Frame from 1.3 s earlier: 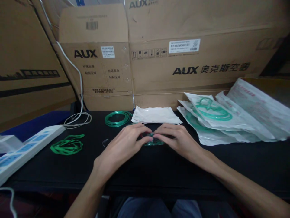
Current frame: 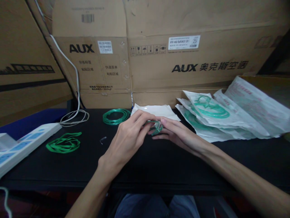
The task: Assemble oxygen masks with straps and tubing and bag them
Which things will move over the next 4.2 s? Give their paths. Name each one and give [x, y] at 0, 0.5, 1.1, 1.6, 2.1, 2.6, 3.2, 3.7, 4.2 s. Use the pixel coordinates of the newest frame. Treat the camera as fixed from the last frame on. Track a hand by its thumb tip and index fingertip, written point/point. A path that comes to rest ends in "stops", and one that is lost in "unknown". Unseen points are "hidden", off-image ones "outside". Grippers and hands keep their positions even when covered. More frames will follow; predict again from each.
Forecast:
metal nose clip: hidden [153, 121] [153, 123] [154, 124] [155, 125] [157, 122] [158, 122] [158, 124] [156, 125]
left hand: [151, 124]/[157, 120] [150, 117]/[150, 127] [151, 124]/[154, 129] [152, 126]/[154, 124] [153, 127]/[155, 127] [154, 123]/[152, 123] [156, 127]/[158, 128] [159, 128]/[159, 128] [156, 132]/[159, 119]
right hand: [161, 119]/[149, 119] [156, 123]/[154, 117] [156, 125]/[152, 118] [156, 127]/[152, 119] [155, 129]/[151, 123] [157, 125]/[152, 119] stops

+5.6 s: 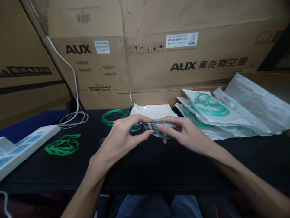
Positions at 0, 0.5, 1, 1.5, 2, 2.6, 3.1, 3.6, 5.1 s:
clear oxygen mask: [159, 129] [160, 132] [156, 135] [153, 138] [153, 120] [140, 123] [135, 127] [135, 129] [135, 124]
metal nose clip: [150, 127] [151, 130] [123, 123] [103, 141] stops
left hand: [152, 132]/[153, 123] [151, 135]/[154, 126] [126, 130]/[122, 125] [108, 145]/[109, 134] [113, 126]/[115, 123] [135, 127]/[137, 121] [134, 128]/[138, 121] [133, 128]/[137, 124] [192, 92]/[190, 98]
right hand: [157, 127]/[151, 128] [158, 127]/[155, 134] [154, 130]/[156, 139] [152, 134]/[154, 142] [152, 121]/[151, 122] [144, 124]/[141, 119] [140, 128]/[135, 121] [141, 133]/[134, 121] [215, 98]/[212, 100]

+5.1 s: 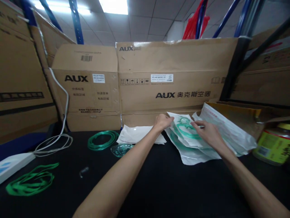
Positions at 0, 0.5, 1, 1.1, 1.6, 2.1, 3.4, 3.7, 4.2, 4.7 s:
white and clear packaging pouch: [187, 130] [190, 129] [187, 117] [179, 113] [135, 119] [140, 128] [131, 133] [131, 140] [144, 136] [147, 137]
oxygen mask with coiled green tubing: [187, 128] [189, 127] [184, 116] [176, 112] [138, 119] [149, 126] [183, 112] [182, 112] [180, 111] [160, 135]
left hand: [174, 117]/[173, 123] [183, 116]/[182, 118] [169, 108]/[170, 111] [159, 109]/[162, 110] [123, 119]/[127, 117] [140, 129]/[140, 126] [126, 127]/[129, 132] [124, 124]/[123, 136] [146, 138]/[145, 134] unknown
right hand: [192, 123]/[191, 124] [194, 123]/[192, 123] [222, 110]/[211, 114] [213, 110]/[204, 120] [160, 127]/[159, 124] [160, 128]/[158, 128] [192, 115]/[195, 114] [192, 114]/[194, 114] [193, 113]/[193, 113] [179, 127]/[176, 131]

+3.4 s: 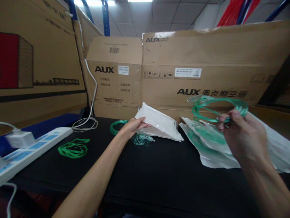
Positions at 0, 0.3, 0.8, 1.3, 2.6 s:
white and clear packaging pouch: [159, 123] [161, 128] [167, 128] [172, 129] [172, 129]
oxygen mask with coiled green tubing: [215, 109] [214, 109] [213, 108] [187, 129] [161, 167]
left hand: [145, 118]/[148, 123] [145, 115]/[142, 126] [162, 132]/[161, 128] unknown
right hand: [227, 113]/[230, 114] [228, 113]/[230, 113] [230, 111]/[229, 111] [212, 124]/[206, 128] [160, 156]/[160, 156]

